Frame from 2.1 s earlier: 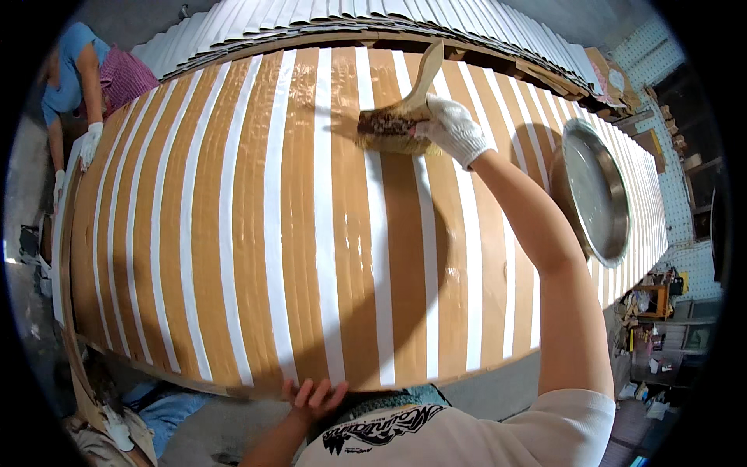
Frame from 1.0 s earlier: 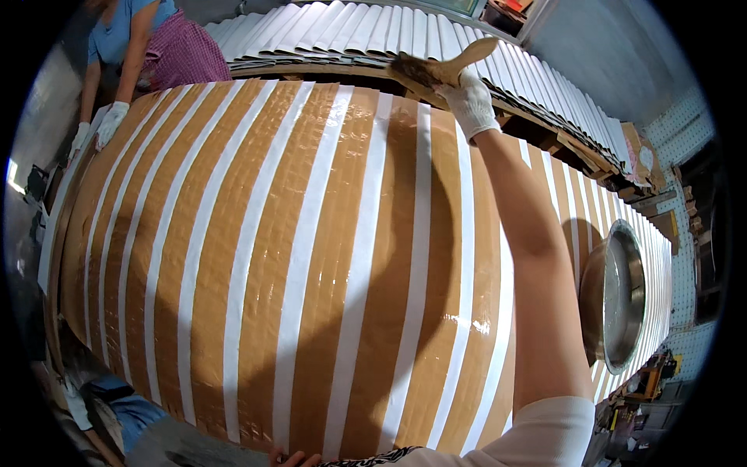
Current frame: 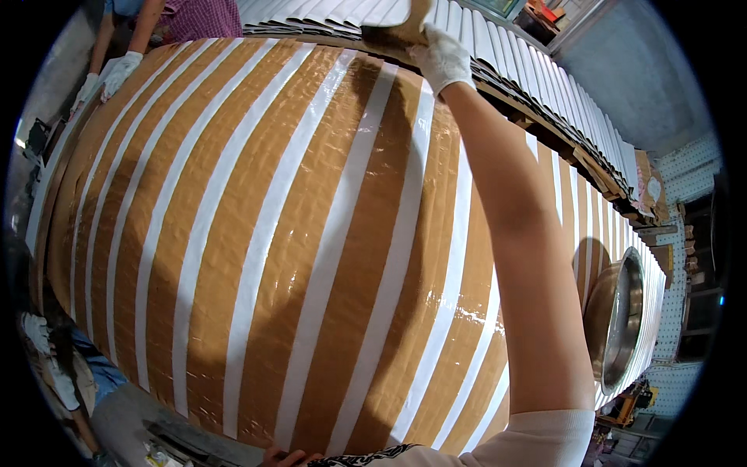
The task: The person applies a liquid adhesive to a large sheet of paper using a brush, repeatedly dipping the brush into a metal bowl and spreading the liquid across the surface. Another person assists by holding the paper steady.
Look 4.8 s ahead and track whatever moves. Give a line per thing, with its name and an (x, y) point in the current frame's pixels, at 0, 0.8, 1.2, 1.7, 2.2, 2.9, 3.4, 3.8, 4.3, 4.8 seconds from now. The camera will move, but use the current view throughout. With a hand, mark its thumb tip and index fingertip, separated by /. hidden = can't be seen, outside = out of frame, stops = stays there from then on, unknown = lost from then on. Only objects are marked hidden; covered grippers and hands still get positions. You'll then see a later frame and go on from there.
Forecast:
wide wooden-handled brush: (399, 34) (461, 66) (352, 257) (326, 407) (346, 435) (413, 446) (430, 455) (299, 414) (451, 175) (475, 116)
left hand: (317, 452)/(320, 445) (321, 455)/(325, 448) (331, 442)/(343, 442) (249, 441)/(241, 430) (236, 420)/(232, 408) (255, 410)/(226, 391) (267, 418)/(231, 407) (265, 429)/(226, 410) (258, 432)/(222, 417) (252, 435)/(226, 415)
right hand: (412, 47)/(422, 33) (466, 80)/(478, 69) (367, 261)/(356, 224) (330, 411)/(310, 395) (347, 436)/(331, 421) (407, 451)/(400, 436) (432, 454)/(433, 440) (296, 431)/(307, 405) (424, 204)/(432, 201) (467, 110)/(475, 107)

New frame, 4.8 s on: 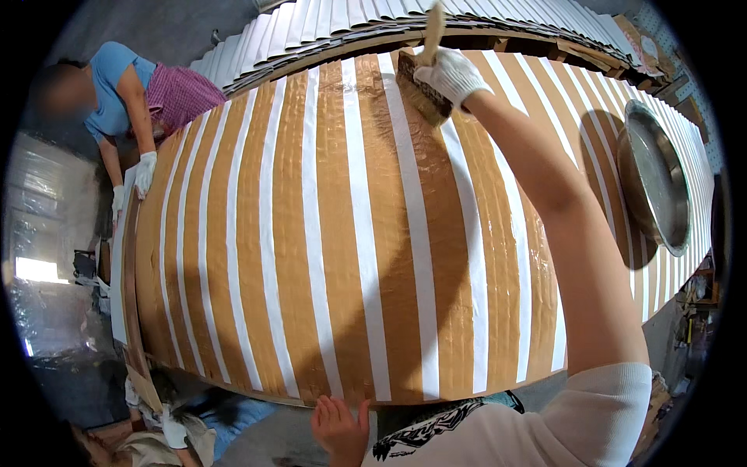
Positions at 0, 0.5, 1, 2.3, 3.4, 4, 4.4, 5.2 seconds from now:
wide wooden-handled brush: (425, 72) (343, 79) (477, 40) (371, 59) (426, 77) (283, 120) (411, 116) (256, 231)
left hand: (365, 404)/(338, 393) (366, 403)/(341, 391) (365, 399)/(340, 386) (371, 401)/(344, 392) (386, 403)/(349, 395) (393, 402)/(359, 393) (391, 397)/(354, 390) (401, 388)/(362, 383)
right hand: (415, 72)/(422, 65) (330, 84)/(346, 76) (472, 44)/(481, 41) (385, 54)/(382, 43) (419, 54)/(432, 55) (280, 110)/(289, 106) (407, 106)/(421, 103) (249, 228)/(258, 204)

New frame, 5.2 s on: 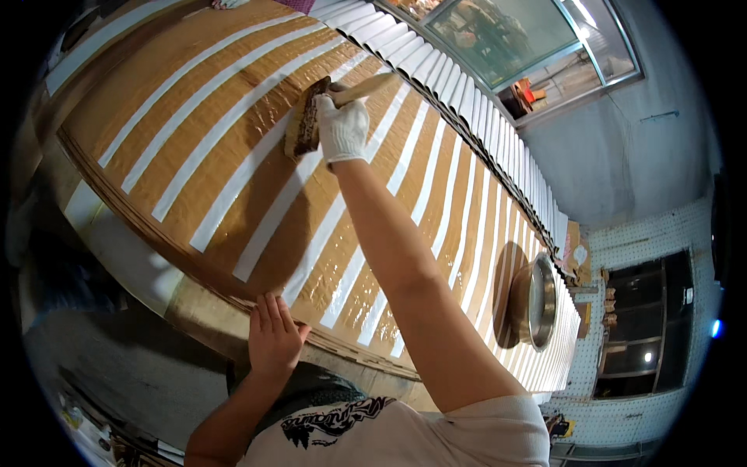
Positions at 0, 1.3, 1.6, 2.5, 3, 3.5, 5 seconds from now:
wide wooden-handled brush: (324, 107) (334, 153) (465, 282) (356, 193) (449, 314) (353, 247) (398, 170)
left hand: (304, 329)/(277, 300) (305, 319)/(277, 292) (296, 310)/(269, 284) (269, 312)/(263, 281) (213, 280)/(214, 247) (231, 286)/(238, 266) (249, 296)/(248, 274)
right hand: (332, 100)/(344, 97) (335, 147)/(348, 137) (477, 276)/(478, 273) (366, 182)/(379, 156) (458, 308)/(468, 294) (355, 239)/(367, 213) (391, 193)/(393, 162)

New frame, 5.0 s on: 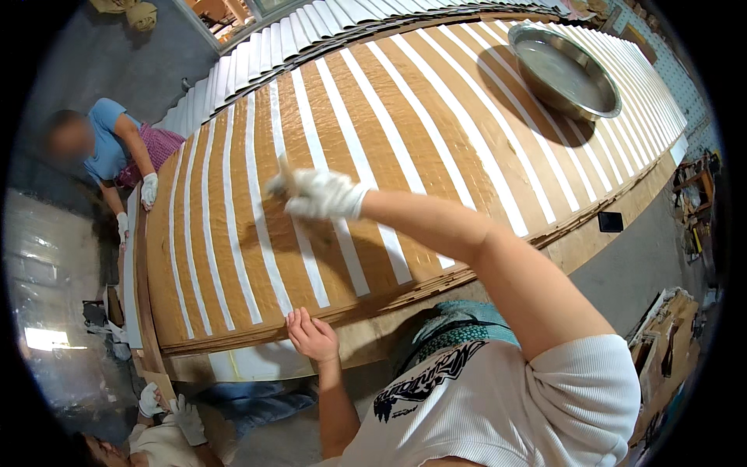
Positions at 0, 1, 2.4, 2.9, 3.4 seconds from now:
wide wooden-handled brush: (286, 182) (482, 133) (574, 151) (514, 173) (389, 261)
left hand: (314, 318)/(302, 308) (313, 330)/(302, 307) (363, 300)/(340, 269) (384, 309)/(372, 287) (401, 370)/(395, 358)
right hand: (296, 200)/(281, 180) (478, 135)/(470, 115) (590, 134)/(582, 132) (542, 150)/(521, 131) (380, 238)/(370, 231)

